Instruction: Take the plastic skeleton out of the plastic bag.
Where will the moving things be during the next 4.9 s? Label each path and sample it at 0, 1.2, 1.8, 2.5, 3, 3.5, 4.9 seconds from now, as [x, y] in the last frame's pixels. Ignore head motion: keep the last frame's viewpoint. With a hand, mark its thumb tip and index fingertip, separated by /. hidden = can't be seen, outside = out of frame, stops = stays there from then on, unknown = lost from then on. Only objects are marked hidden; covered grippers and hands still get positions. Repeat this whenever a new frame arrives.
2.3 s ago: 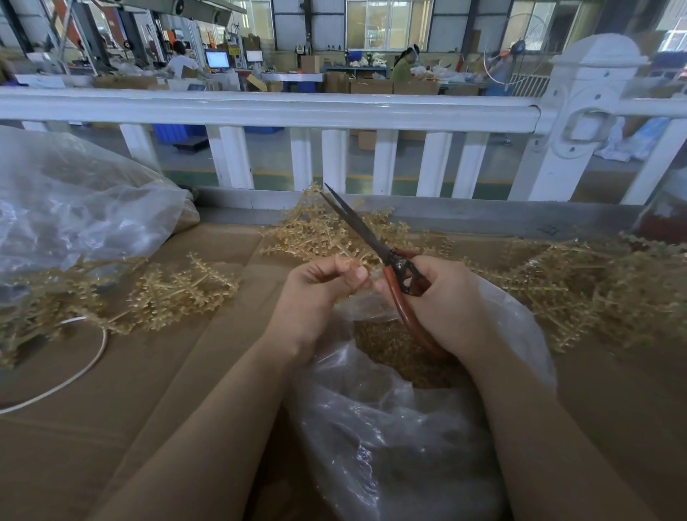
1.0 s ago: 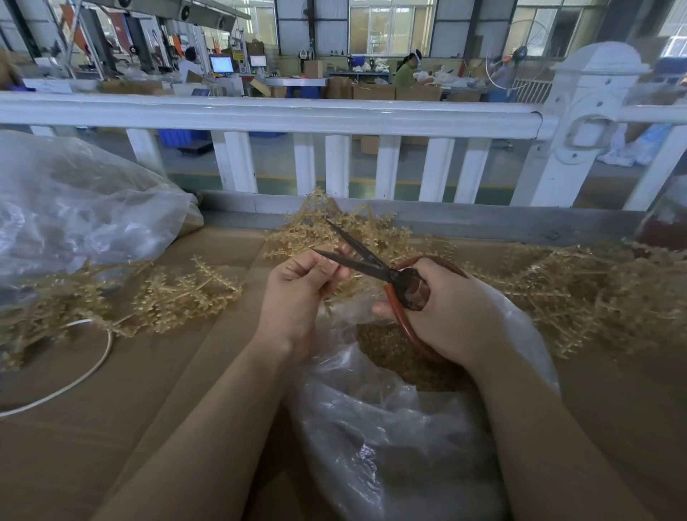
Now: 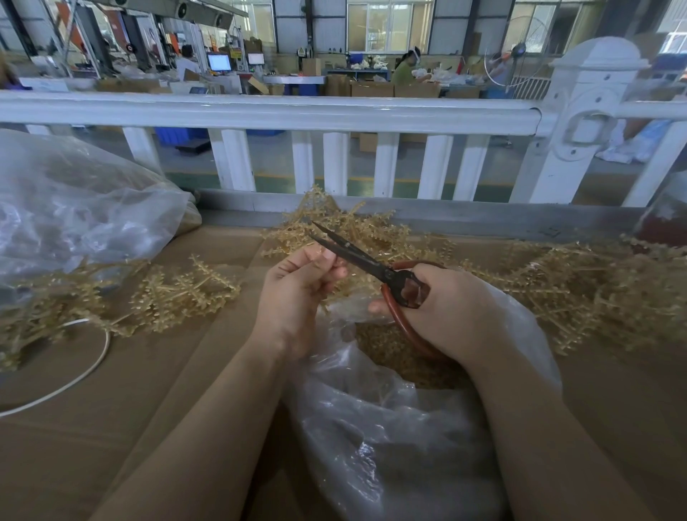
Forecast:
red-handled scissors: [389, 276] [391, 276] [392, 273] [392, 274] [391, 268] [407, 250] [453, 221]
gold plastic branch skeleton: [341, 269] [341, 265] [344, 268] [344, 269] [348, 270] [359, 264] [378, 251]
left hand: [336, 256]/[344, 255] [329, 251]/[341, 258] [335, 256]/[349, 264] [336, 257]/[348, 270] [335, 255]/[350, 255] [333, 250]/[342, 245] [364, 277]/[350, 255]
right hand: [367, 303]/[400, 300] [380, 293]/[401, 296] [388, 287]/[402, 292] [379, 292]/[399, 291] [377, 289]/[395, 293] [379, 277]/[391, 277] [417, 252]/[419, 258]

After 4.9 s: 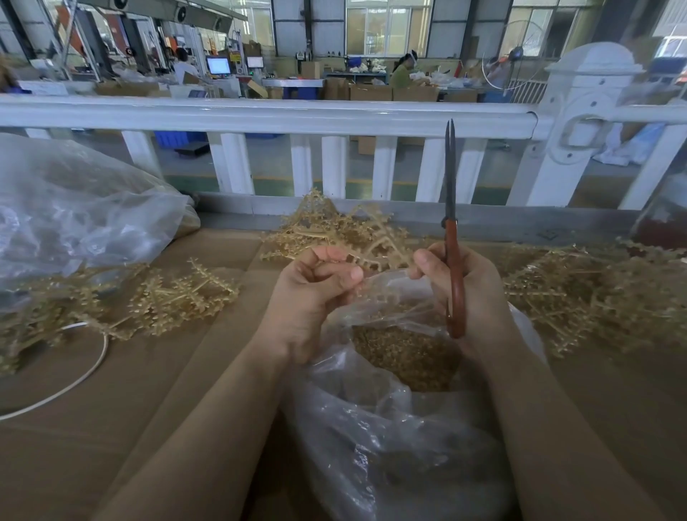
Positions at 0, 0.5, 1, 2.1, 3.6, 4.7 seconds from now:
red-handled scissors: [450, 223] [426, 229] [444, 225] [415, 233] [383, 280] [382, 282]
gold plastic branch skeleton: [376, 254] [366, 266] [376, 262] [373, 272] [314, 266] [319, 275]
left hand: [362, 280]/[348, 258] [374, 279]/[351, 265] [374, 274]/[355, 246] [379, 286]/[366, 289] [339, 260]/[334, 265] [334, 273]/[344, 272]
right hand: [414, 255]/[416, 260] [391, 275]/[399, 268] [403, 270]/[412, 260] [383, 275]/[394, 266] [363, 315]/[395, 307] [361, 317]/[394, 303]

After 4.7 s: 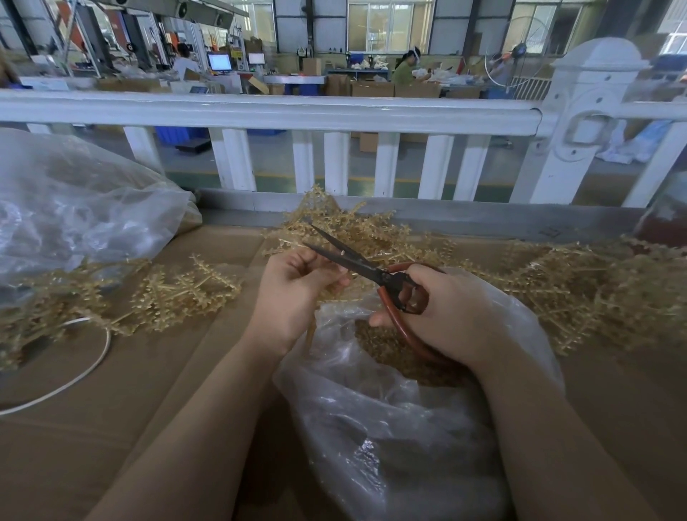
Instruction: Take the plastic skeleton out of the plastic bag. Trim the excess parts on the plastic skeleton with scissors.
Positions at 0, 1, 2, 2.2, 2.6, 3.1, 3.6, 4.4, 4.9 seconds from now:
gold plastic branch skeleton: [322, 272] [328, 274] [328, 274] [332, 276] [337, 282] [335, 283] [336, 283] [339, 282] [345, 286]
left hand: [337, 270]/[346, 270] [340, 269]/[349, 267] [327, 251]/[334, 254] [334, 257]/[343, 254] [342, 265]/[349, 261] [344, 263]/[350, 266] [338, 257]/[343, 252] [341, 258]/[343, 266] [355, 268]/[362, 269]
right hand: [364, 314]/[397, 300] [372, 313]/[393, 292] [374, 311]/[397, 303] [373, 309]/[394, 291] [372, 308]/[394, 289] [374, 309]/[397, 297] [374, 305]/[397, 294] [375, 300]/[396, 297] [387, 292]/[396, 296]

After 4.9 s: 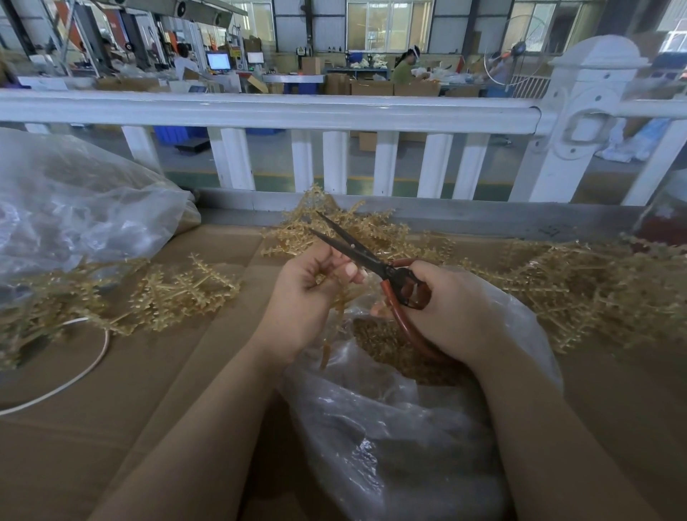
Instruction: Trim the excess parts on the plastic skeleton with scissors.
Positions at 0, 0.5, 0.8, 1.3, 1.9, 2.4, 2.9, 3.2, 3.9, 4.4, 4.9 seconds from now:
red-handled scissors: [390, 273] [388, 272] [404, 254] [405, 246] [443, 227] [458, 222] [445, 222] [401, 256] [386, 270] stops
gold plastic branch skeleton: [343, 285] [344, 284] [348, 280] [369, 276] [379, 274] [388, 261] [353, 245] [325, 230] [327, 237] stops
left hand: [353, 267]/[361, 269] [347, 262]/[355, 263] [342, 259]/[348, 259] [364, 262]/[357, 246] [379, 297]/[351, 283] [385, 290]/[376, 272] [363, 270]/[366, 265] [338, 250]/[342, 246] [335, 254]/[342, 248] [337, 249]/[338, 248] [343, 255]/[341, 247]
right hand: [385, 291]/[394, 295] [376, 294]/[394, 297] [388, 282]/[398, 290] [383, 280]/[387, 283] [409, 257]/[409, 263] [422, 248]/[416, 257] [415, 247]/[409, 259] [375, 280]/[387, 268] [364, 297]/[387, 279] stops

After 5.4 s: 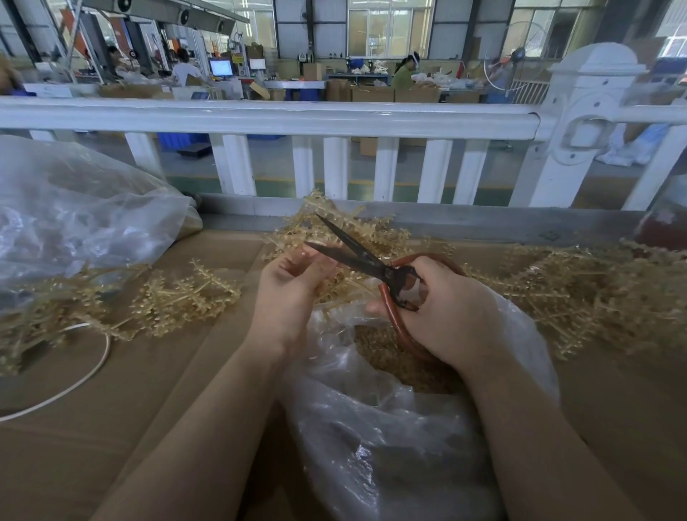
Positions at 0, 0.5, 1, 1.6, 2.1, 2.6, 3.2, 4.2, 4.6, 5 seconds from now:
gold plastic branch skeleton: [327, 251] [328, 254] [330, 254] [330, 255] [332, 261] [334, 265] [336, 266] [339, 271] stops
left hand: [336, 258]/[339, 253] [338, 263]/[342, 260] [339, 259]/[343, 254] [331, 252]/[332, 253] [329, 264]/[337, 256] [335, 267]/[345, 264] [344, 266]/[340, 267] [337, 259]/[336, 261] [343, 261]/[346, 262] [346, 262]/[354, 255]
right hand: [367, 296]/[396, 280] [365, 300]/[395, 287] [376, 290]/[398, 287] [375, 291]/[402, 288] [369, 301]/[399, 285] [370, 305]/[392, 285] [371, 295]/[395, 293] [374, 303]/[393, 287] [369, 300]/[389, 289] [369, 300]/[388, 291]

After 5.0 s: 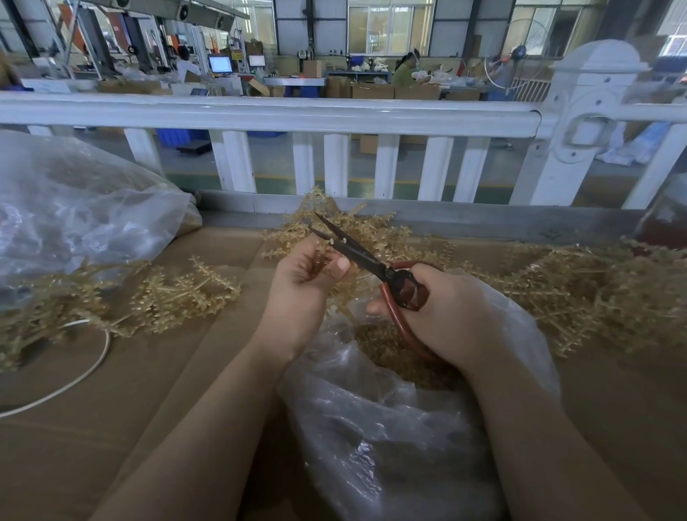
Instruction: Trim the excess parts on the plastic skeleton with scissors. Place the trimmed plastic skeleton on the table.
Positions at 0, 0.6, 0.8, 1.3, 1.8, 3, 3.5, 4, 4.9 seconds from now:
red-handled scissors: [389, 275] [390, 271] [396, 256] [410, 250] [406, 250] [389, 268] [385, 273] stops
gold plastic branch skeleton: [342, 271] [348, 269] [354, 265] [359, 262] [359, 265] [329, 255] [310, 247] [319, 251] [328, 260]
left hand: [347, 259]/[354, 252] [347, 260]/[350, 260] [350, 260]/[351, 257] [330, 251]/[355, 259] [349, 268]/[351, 255] [343, 264]/[333, 256] [338, 258]/[328, 237] [336, 253]/[333, 255] [333, 257]/[343, 258]
right hand: [370, 297]/[388, 288] [371, 295]/[394, 296] [370, 284]/[382, 273] [384, 272]/[391, 277] [382, 272]/[391, 274] [367, 296]/[389, 284] [362, 299]/[389, 285] [364, 298]/[390, 291] [374, 294]/[392, 287]

